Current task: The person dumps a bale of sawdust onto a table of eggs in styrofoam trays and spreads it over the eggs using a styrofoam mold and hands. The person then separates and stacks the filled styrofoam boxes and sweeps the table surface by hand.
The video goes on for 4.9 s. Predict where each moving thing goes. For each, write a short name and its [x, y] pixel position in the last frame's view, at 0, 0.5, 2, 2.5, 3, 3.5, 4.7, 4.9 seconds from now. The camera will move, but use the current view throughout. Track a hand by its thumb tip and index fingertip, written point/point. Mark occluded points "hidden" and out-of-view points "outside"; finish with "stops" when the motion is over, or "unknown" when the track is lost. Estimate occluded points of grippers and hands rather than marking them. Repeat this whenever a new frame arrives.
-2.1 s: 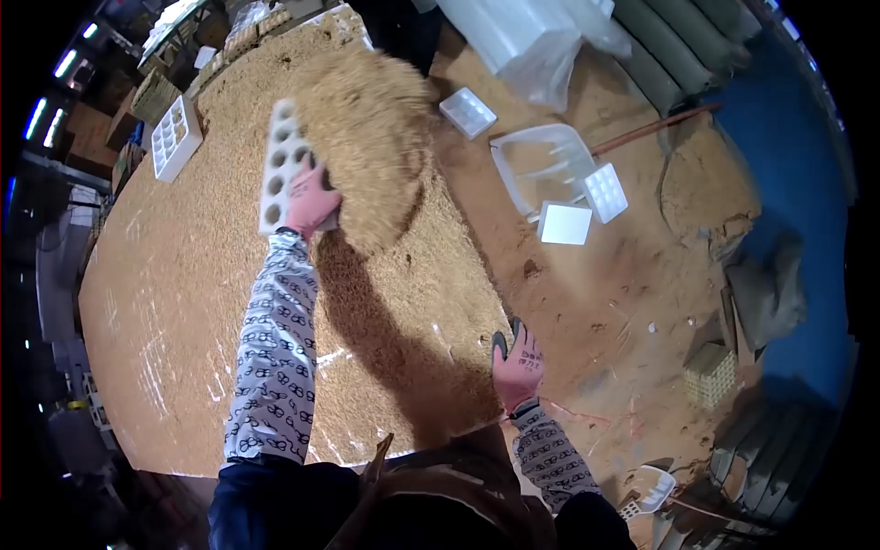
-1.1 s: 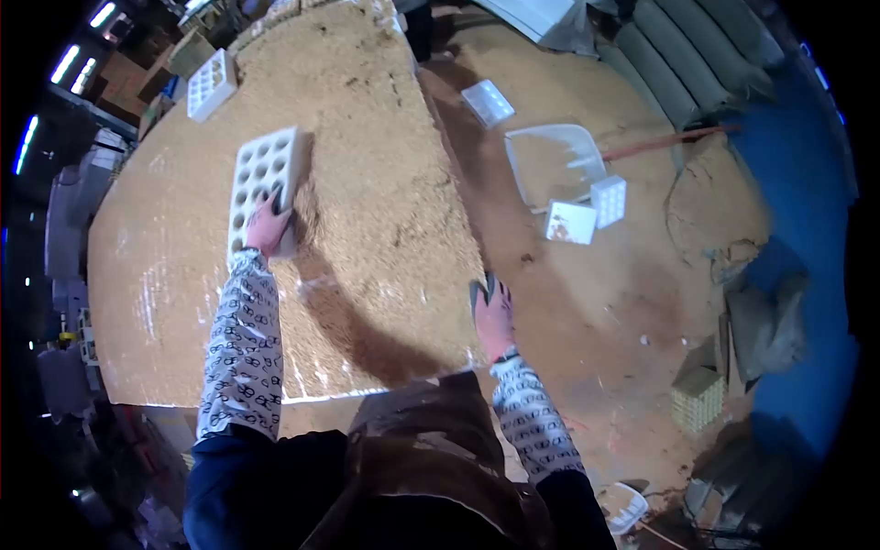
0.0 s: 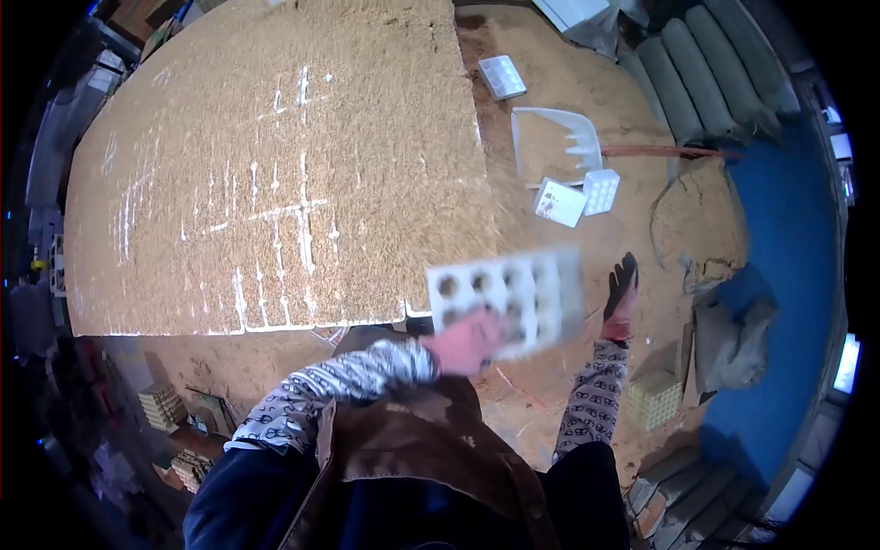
white styrofoam mold with round holes: [505, 302] [322, 177] [409, 99] [223, 287] [445, 220] [175, 296] [593, 208] [545, 269]
left hand: [477, 348]/[508, 325] [343, 214]/[325, 186] [429, 127]/[439, 92] [270, 328]/[243, 304] [413, 346]/[411, 311] [174, 285]/[157, 282] [351, 329]/[327, 306] [272, 349]/[270, 339]
right hand: [632, 272]/[630, 259] [525, 257]/[532, 250] [475, 239]/[502, 224] [614, 379]/[609, 375] [603, 293]/[597, 280] [610, 271]/[605, 268] [619, 272]/[597, 259] [543, 270]/[534, 262]

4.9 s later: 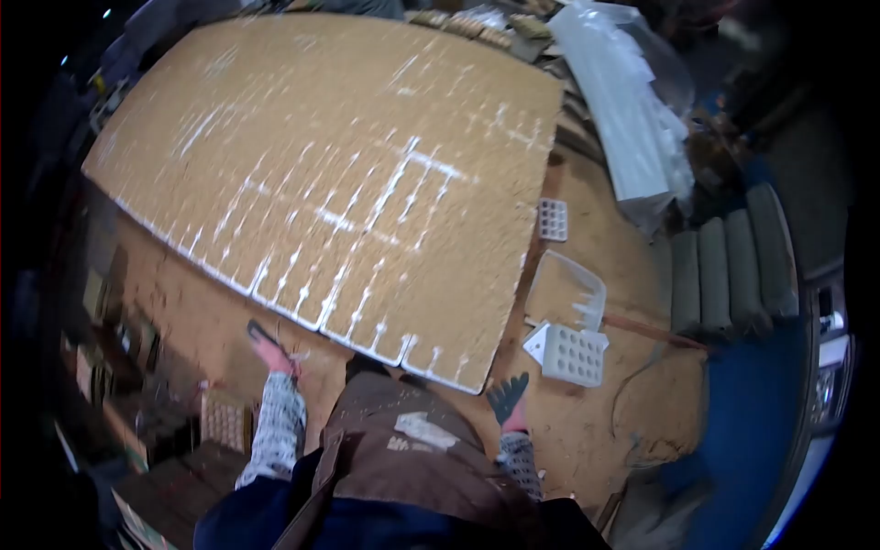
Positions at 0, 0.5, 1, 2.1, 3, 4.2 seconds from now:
pair of sawdust-filled styrofoam boxes: [406, 309] [374, 301] [328, 275] [165, 98] stops
pair of sawdust-filled styrofoam boxes: [440, 209] [440, 209] [440, 209] [440, 209] [416, 247] [215, 115]
left hand: [259, 324]/[260, 316] [291, 300]/[280, 301] [273, 302]/[272, 291] [259, 218]/[267, 209] [342, 210]/[322, 209] [150, 182]/[151, 182]
right hand: [524, 383]/[517, 376] [479, 357]/[495, 338] [478, 336]/[487, 311] [257, 133]/[266, 134] [516, 270]/[514, 263] [230, 120]/[248, 108]

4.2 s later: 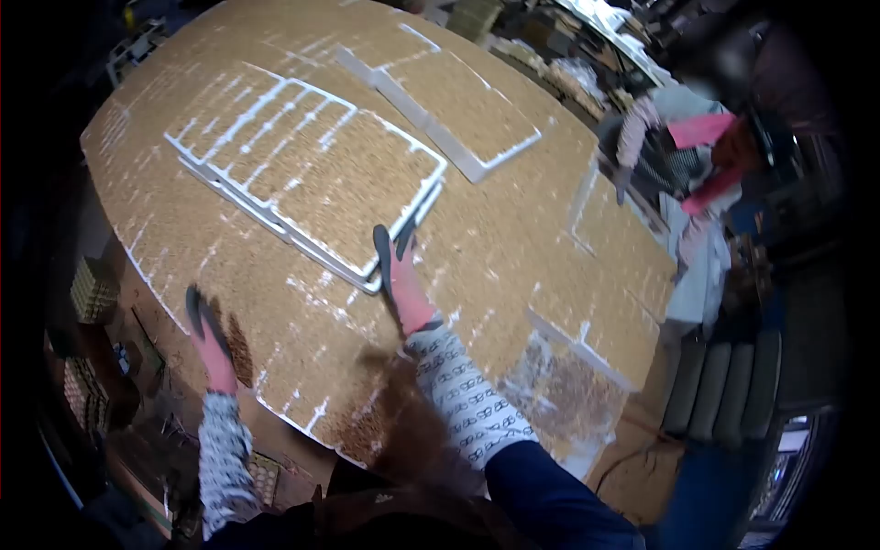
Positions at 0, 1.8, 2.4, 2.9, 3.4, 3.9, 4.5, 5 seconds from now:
pair of sawdust-filled styrofoam boxes: [305, 162] [221, 126] stops
sawdust-filled styrofoam box: hidden [561, 291] [514, 241] [425, 177] [341, 144] stops
left hand: [207, 314]/[201, 295] [195, 324]/[195, 311] [297, 431]/[292, 417] [276, 391]/[268, 365] [191, 439]/[189, 424] [113, 360]/[113, 348] [65, 229]/[67, 217] [84, 126]/[91, 126]
right hand: [386, 256]/[409, 227] [497, 271]/[476, 274] [484, 283]/[506, 271] [360, 306]/[423, 247] [253, 377]/[242, 369] [174, 336]/[180, 337] [112, 238]/[119, 242] [87, 182]/[98, 174]

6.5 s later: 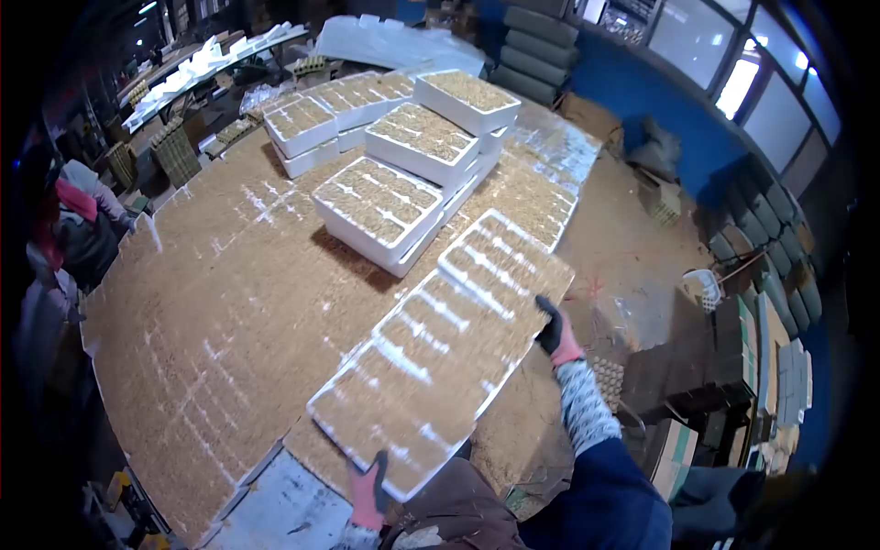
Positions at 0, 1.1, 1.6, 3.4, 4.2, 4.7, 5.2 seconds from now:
pair of sawdust-filled styrofoam boxes: [429, 364] [419, 307] stops
pair of sawdust-filled styrofoam boxes: [268, 364] [268, 364] [205, 470] [453, 236] stops
left hand: [380, 468]/[355, 446] [192, 549]/[180, 544] [185, 543]/[181, 534] [414, 366]/[394, 345] [152, 468]/[137, 452] [151, 474]/[151, 466] [164, 485]/[174, 481]
right hand: [537, 312]/[533, 296] [253, 459]/[253, 467] [262, 457]/[263, 458] [545, 189]/[541, 188] [212, 353]/[217, 364] [201, 380]/[202, 352] [223, 360]/[225, 347]

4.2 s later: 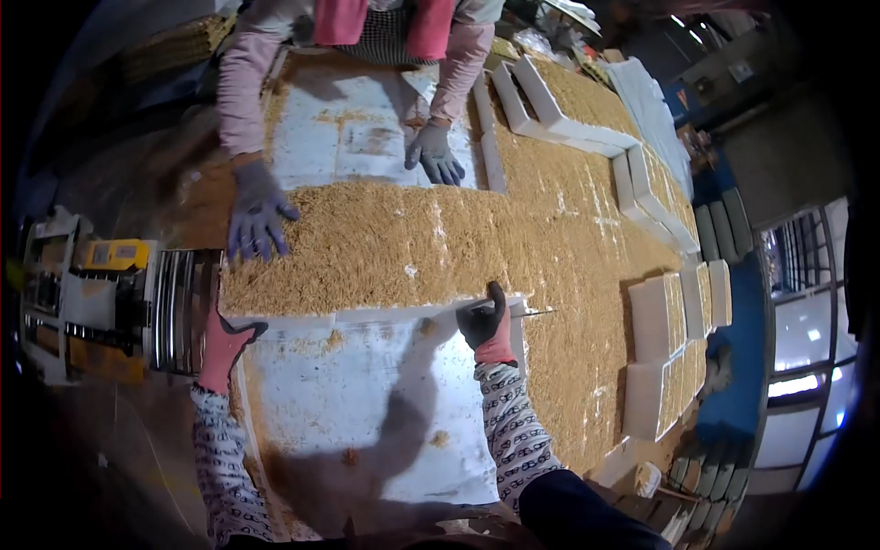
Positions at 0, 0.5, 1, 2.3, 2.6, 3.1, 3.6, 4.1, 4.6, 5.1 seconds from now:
pair of sawdust-filled styrofoam boxes: [371, 250] [380, 254] [491, 330] [683, 355] [683, 355] [683, 355] [683, 355] [683, 355] [683, 355] hidden
sawdust-filled styrofoam box: hidden hidden hidden [461, 304] [496, 305] [554, 268] [532, 278] [532, 278] [532, 278] hidden
sawdust-filled styrofoam box: hidden hidden hidden [499, 418] [535, 433] [591, 394] [573, 386] [586, 400] [586, 400] hidden
sawdust-filled styrofoam box: hidden hidden hidden [512, 216] [512, 216] [512, 216] [470, 204] [590, 293] [600, 286] [600, 286]
left hand: [251, 329]/[231, 285] [229, 324]/[234, 310] [296, 392]/[298, 379] [420, 313]/[407, 291] [516, 350]/[490, 309] [589, 299]/[571, 285] [473, 212]/[452, 195] [599, 334]/[578, 318] [423, 451]/[402, 432] [317, 428]/[291, 395]
right hand: [493, 289]/[481, 298] [462, 306]/[490, 282] [641, 397]/[636, 381] [508, 459]/[506, 450] [548, 475]/[548, 464] [597, 435]/[591, 432] [583, 430]/[588, 426] [593, 445]/[588, 441] [488, 378]/[509, 349] [446, 265]/[475, 248]

